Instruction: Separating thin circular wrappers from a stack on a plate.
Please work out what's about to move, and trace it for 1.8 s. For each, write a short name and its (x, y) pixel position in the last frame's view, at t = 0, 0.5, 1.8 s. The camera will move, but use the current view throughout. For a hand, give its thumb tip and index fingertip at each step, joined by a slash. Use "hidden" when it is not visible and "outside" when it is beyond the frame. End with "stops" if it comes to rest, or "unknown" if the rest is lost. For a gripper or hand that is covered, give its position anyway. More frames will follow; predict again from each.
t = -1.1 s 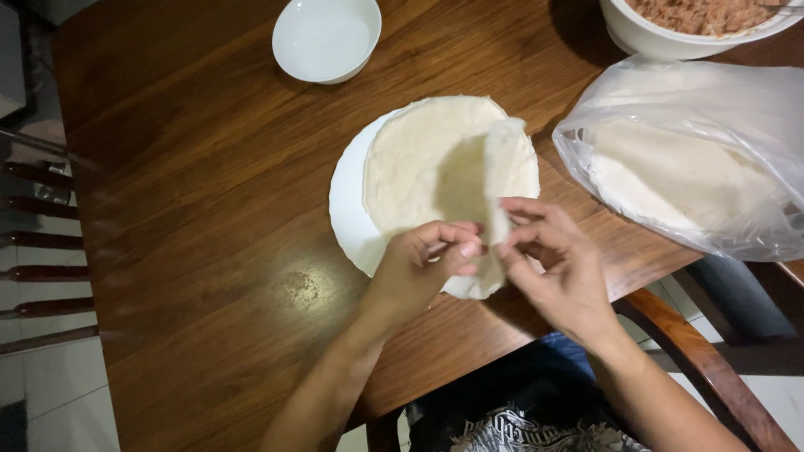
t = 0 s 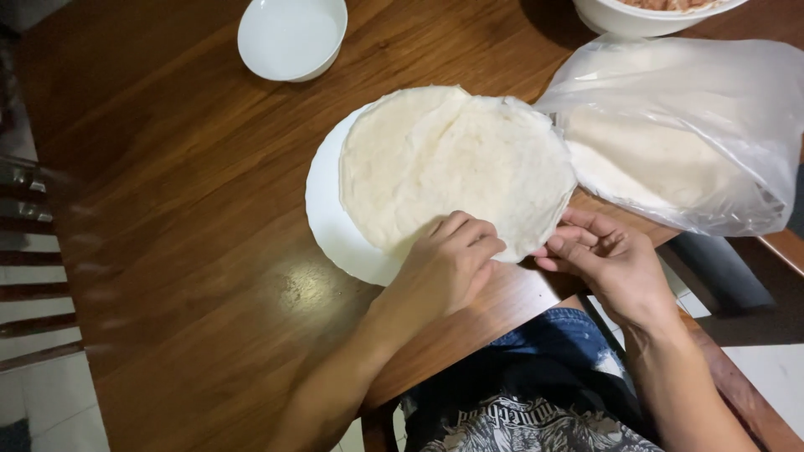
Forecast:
left hand: (486, 260)/(501, 251) (486, 251)/(486, 256) (480, 263)/(477, 268)
right hand: (553, 245)/(548, 217) (557, 227)/(548, 234) (542, 251)/(535, 249)

